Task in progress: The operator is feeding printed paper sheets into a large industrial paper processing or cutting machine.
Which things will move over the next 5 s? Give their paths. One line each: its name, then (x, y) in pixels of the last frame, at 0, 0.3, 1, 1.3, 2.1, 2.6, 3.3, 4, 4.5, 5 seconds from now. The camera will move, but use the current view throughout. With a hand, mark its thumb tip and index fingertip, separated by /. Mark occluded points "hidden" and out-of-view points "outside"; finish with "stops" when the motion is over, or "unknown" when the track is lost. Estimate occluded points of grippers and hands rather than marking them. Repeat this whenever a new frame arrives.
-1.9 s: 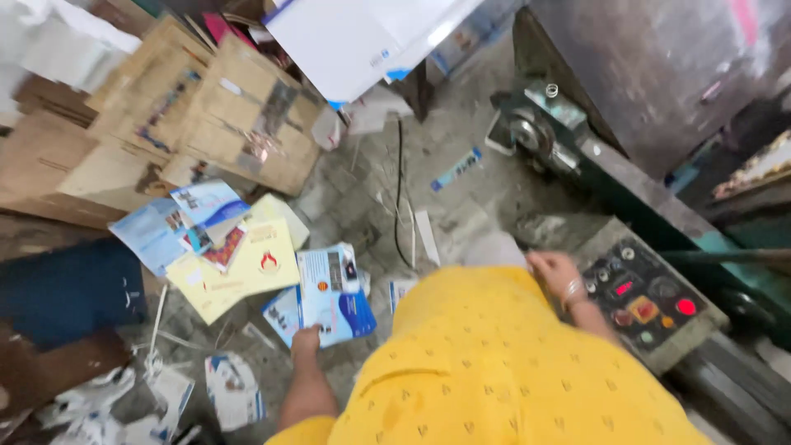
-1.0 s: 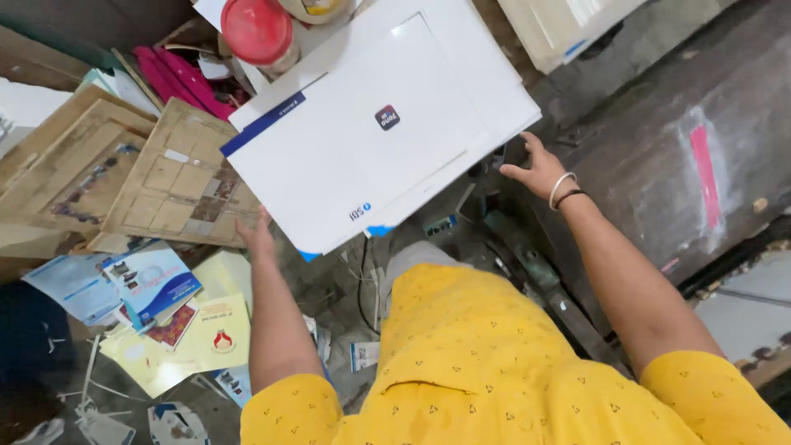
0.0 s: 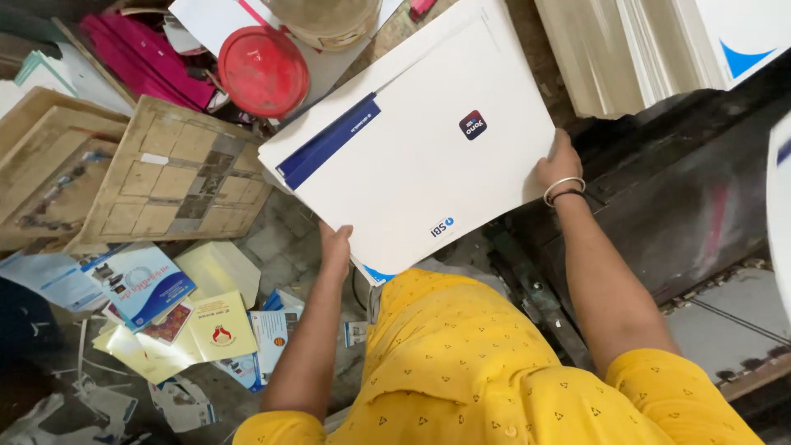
stack of white SBI printed sheets: (410, 142) (416, 145) (439, 144) stops
left hand: (351, 227)/(338, 210) (313, 178)/(263, 181) (285, 110)/(245, 113) (491, 272)/(494, 241) (622, 243)/(629, 240) (599, 289)/(630, 273) (525, 318)/(527, 295) (631, 237)/(634, 235) (525, 313)/(530, 293) (431, 298)/(422, 287)
right hand: (547, 161)/(561, 130) (545, 161)/(572, 129) (550, 350)/(583, 348) (531, 408)/(558, 435) (531, 417)/(555, 431) (504, 420)/(528, 435) (529, 431)/(545, 435) (527, 419)/(553, 423) (530, 411)/(552, 416) (527, 376)/(544, 386)

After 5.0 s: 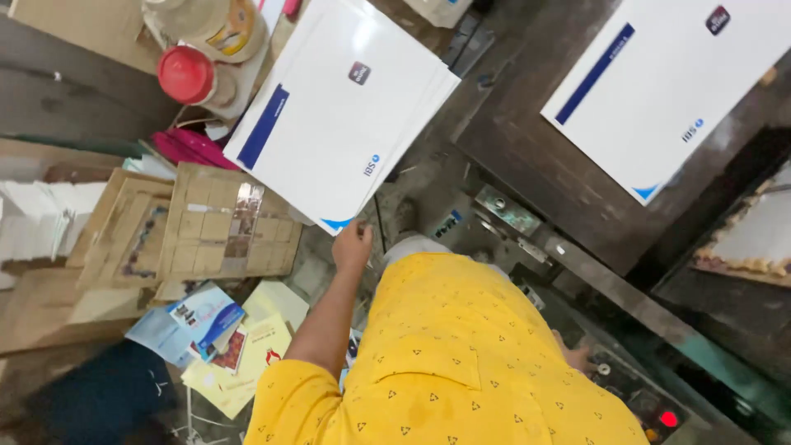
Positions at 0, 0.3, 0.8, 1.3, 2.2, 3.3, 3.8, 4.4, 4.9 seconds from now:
white SBI printed sheet: (674, 80) (674, 80) hidden hidden (747, 161) (326, 105) (343, 90) stops
left hand: (371, 231)/(364, 226) (353, 193)/(346, 187) (347, 154)/(343, 170) (382, 153)/(370, 150) (736, 183)/(690, 159) (222, 139)/(205, 132) (239, 154)/(215, 156) (719, 245)/(746, 218) (597, 135)/(588, 120)
right hand: (554, 330)/(585, 342) (513, 265)/(529, 261) (497, 320)/(490, 332) (492, 328)/(483, 336) (535, 313)/(526, 318) (416, 103)/(418, 99) (473, 186)/(470, 190) (516, 275)/(509, 270) (529, 278)/(525, 271)

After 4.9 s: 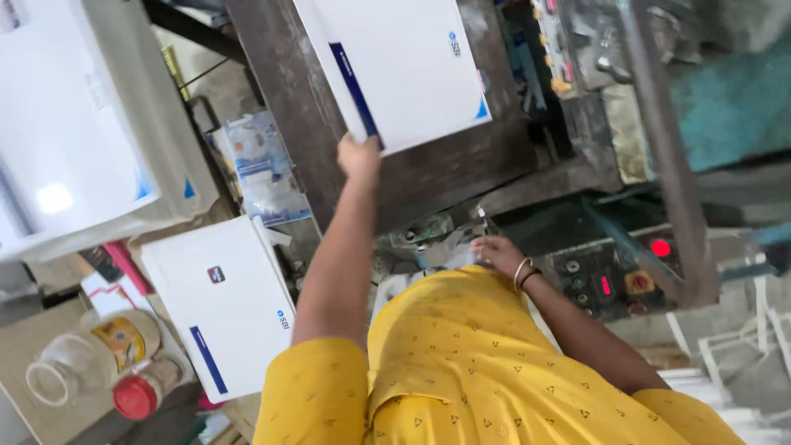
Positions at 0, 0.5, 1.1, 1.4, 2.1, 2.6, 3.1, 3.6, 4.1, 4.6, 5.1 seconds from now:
white SBI printed sheet: (395, 64) (174, 378) (115, 379) (132, 365) (200, 321) (200, 321) (200, 321) hidden hidden hidden hidden
white SBI printed sheet: hidden (323, 81) hidden hidden hidden (380, 81) (253, 360) (238, 307) (233, 305) (193, 296) (193, 296)
white SBI printed sheet: hidden hidden hidden hidden hidden (176, 108) (176, 108) hidden hidden hidden (354, 89)
left hand: (371, 142)/(358, 137) (181, 415)/(170, 419) (223, 386)/(213, 394) (224, 393)/(214, 391) (471, 173)/(455, 135) (339, 179)/(331, 171) outside/(173, 444) (224, 391)/(210, 393) (220, 396)/(197, 409) (443, 191)/(435, 158) (327, 182)/(315, 174)
right hand: (477, 249)/(470, 246) (341, 259)/(340, 256) (248, 227)/(236, 214) (271, 216)/(268, 217) (442, 275)/(443, 256) (469, 251)/(466, 244) (331, 283)/(330, 274) (251, 239)/(235, 225) (289, 278)/(266, 251) (427, 278)/(433, 259) (451, 262)/(451, 256)

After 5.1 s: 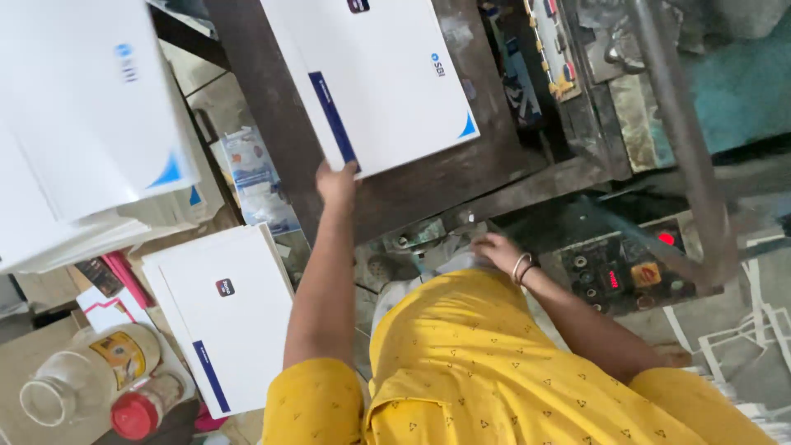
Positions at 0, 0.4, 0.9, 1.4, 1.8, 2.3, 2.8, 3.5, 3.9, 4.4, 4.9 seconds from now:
white SBI printed sheet: (377, 77) (261, 326) (218, 334) (221, 327) (200, 308) (200, 308) (200, 308) hidden hidden hidden hidden
white SBI printed sheet: (87, 105) (87, 105) hidden hidden hidden (405, 50) (254, 295) (207, 331) (202, 328) (197, 309) (197, 309)
white SBI printed sheet: hidden hidden hidden hidden hidden hidden (340, 92) hidden hidden hidden (372, 66)
left hand: (350, 170)/(336, 163) (182, 409)/(181, 410) (220, 410)/(206, 414) (234, 408)/(219, 414) (337, 248)/(323, 224) (406, 120)/(387, 128) (171, 382)/(171, 378) (209, 406)/(196, 405) (211, 407)/(189, 415) (380, 221)/(367, 187) (357, 147)/(331, 140)
right hand: (471, 252)/(469, 248) (370, 255)/(370, 258) (245, 248)/(235, 235) (282, 263)/(259, 249) (407, 278)/(410, 265) (469, 262)/(478, 261) (377, 247)/(377, 251) (245, 244)/(231, 240) (271, 269)/(241, 248) (416, 274)/(420, 256) (463, 259)/(464, 254)

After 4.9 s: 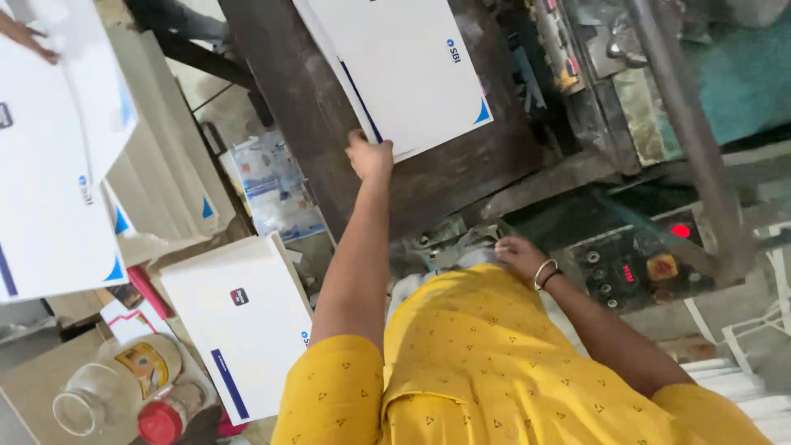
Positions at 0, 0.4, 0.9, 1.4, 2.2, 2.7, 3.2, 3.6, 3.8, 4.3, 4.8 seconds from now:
white SBI printed sheet: (398, 68) (287, 247) (234, 355) (231, 353) (226, 337) (226, 337) (226, 337) hidden hidden hidden hidden
white SBI printed sheet: (80, 80) (80, 80) (80, 80) (80, 80) (80, 80) (357, 172) (229, 413) (223, 362) (227, 355) (235, 325) (235, 325)
white SBI printed sheet: hidden hidden hidden hidden hidden (212, 112) (212, 112) hidden hidden hidden (437, 56)
left hand: (385, 149)/(358, 144) (219, 331)/(221, 329) (228, 435)/(225, 437) (248, 419)/(238, 417) (482, 135)/(461, 115) (298, 236)/(296, 237) outside (245, 423)/(234, 419) (242, 425)/(233, 421) (273, 329)/(253, 332) (437, 112)/(408, 111)
right hand: (493, 256)/(493, 251) (420, 242)/(417, 248) (273, 252)/(270, 238) (272, 258)/(265, 256) (457, 366)/(467, 334) (451, 218)/(446, 218) (300, 285)/(297, 274) (270, 268)/(248, 259) (266, 253)/(267, 251) (443, 285)/(458, 264) (513, 284)/(501, 289)

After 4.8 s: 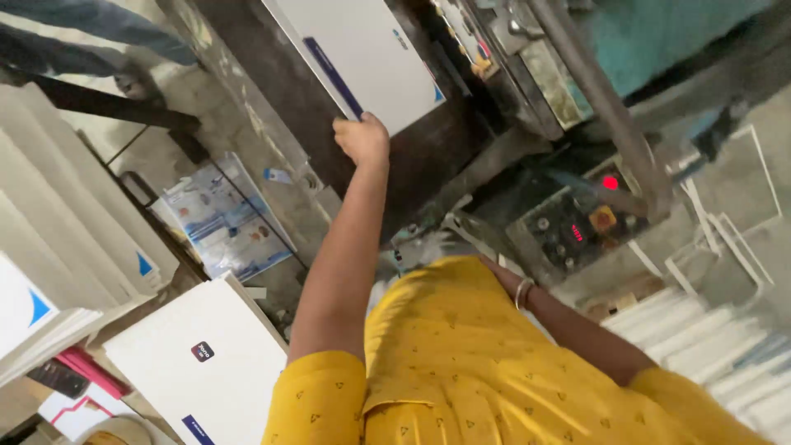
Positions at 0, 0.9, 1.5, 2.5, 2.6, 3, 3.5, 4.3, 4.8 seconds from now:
white SBI printed sheet: (361, 59) (229, 436) (211, 391) (203, 377) stops
left hand: (373, 111)/(345, 115) outside outside unknown
right hand: (480, 260)/(471, 268) (270, 329)/(262, 311) (213, 302)/(211, 300) unknown

